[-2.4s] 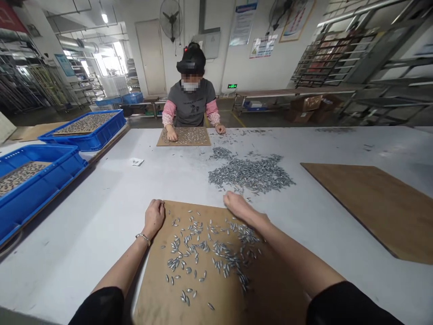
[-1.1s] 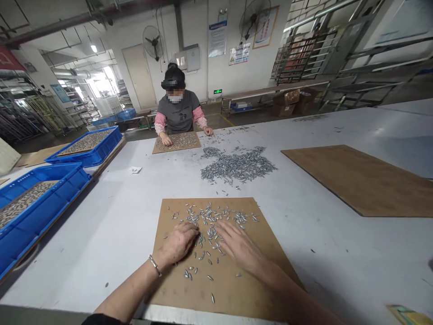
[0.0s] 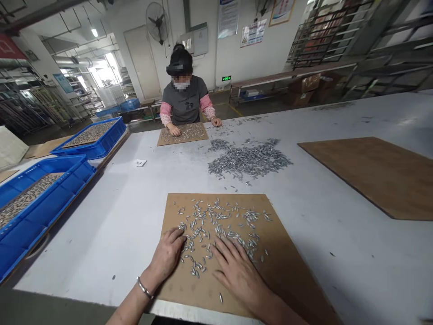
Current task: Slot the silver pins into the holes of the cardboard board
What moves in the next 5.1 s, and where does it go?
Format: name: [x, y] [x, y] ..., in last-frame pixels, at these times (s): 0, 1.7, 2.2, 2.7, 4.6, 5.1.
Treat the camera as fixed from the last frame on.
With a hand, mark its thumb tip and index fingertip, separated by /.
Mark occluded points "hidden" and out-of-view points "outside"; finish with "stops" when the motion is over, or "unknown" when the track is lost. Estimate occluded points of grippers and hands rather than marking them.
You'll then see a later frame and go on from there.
loose batch of silver pins: [218, 235] [218, 238] [218, 234] [218, 231] [214, 213] [214, 213]
handful of silver pins: hidden hidden hidden hidden [217, 162] [216, 185]
left hand: [181, 242]/[188, 238] [179, 236]/[186, 230] [183, 225]/[190, 218] [200, 255]/[209, 245] unknown
right hand: [214, 267]/[209, 248] [244, 239]/[239, 228] [210, 227]/[206, 215] [250, 272]/[237, 255] [207, 167]/[207, 164] unknown

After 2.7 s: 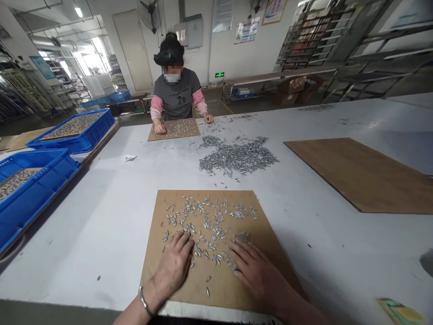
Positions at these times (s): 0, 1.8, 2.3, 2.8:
loose batch of silver pins: [206, 227] [203, 209] stops
handful of silver pins: hidden [208, 160] [206, 182] [203, 216]
right hand: [235, 266]/[224, 250] [198, 164]/[198, 161] unknown

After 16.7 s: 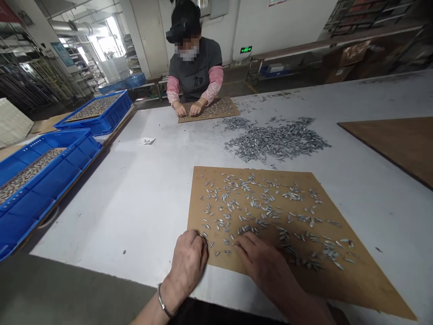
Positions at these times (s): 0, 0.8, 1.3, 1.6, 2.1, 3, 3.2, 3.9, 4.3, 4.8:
left hand: [202, 242]/[205, 249] [204, 240]/[207, 247] [201, 249]/[204, 258] [199, 239]/[202, 245] [207, 237]/[210, 243] [201, 225]/[204, 232] [199, 225]/[201, 234] [194, 217]/[195, 224] [194, 217]/[196, 224] [213, 235]/[213, 240]
right hand: [238, 242]/[235, 250] [230, 235]/[231, 244] unknown

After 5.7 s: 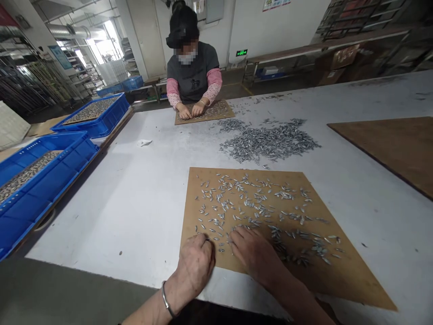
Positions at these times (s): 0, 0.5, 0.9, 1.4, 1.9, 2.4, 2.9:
left hand: [208, 248]/[211, 256] [195, 238]/[200, 243] [194, 242]/[199, 246] [196, 244]/[202, 250] [199, 230]/[204, 235] [196, 220]/[199, 225] [206, 220]/[207, 225]
right hand: [235, 238]/[233, 247] [235, 246]/[235, 255] [234, 247]/[233, 256] [239, 251]/[236, 258] [233, 231]/[233, 240] [229, 223]/[227, 230] [233, 224]/[232, 232]

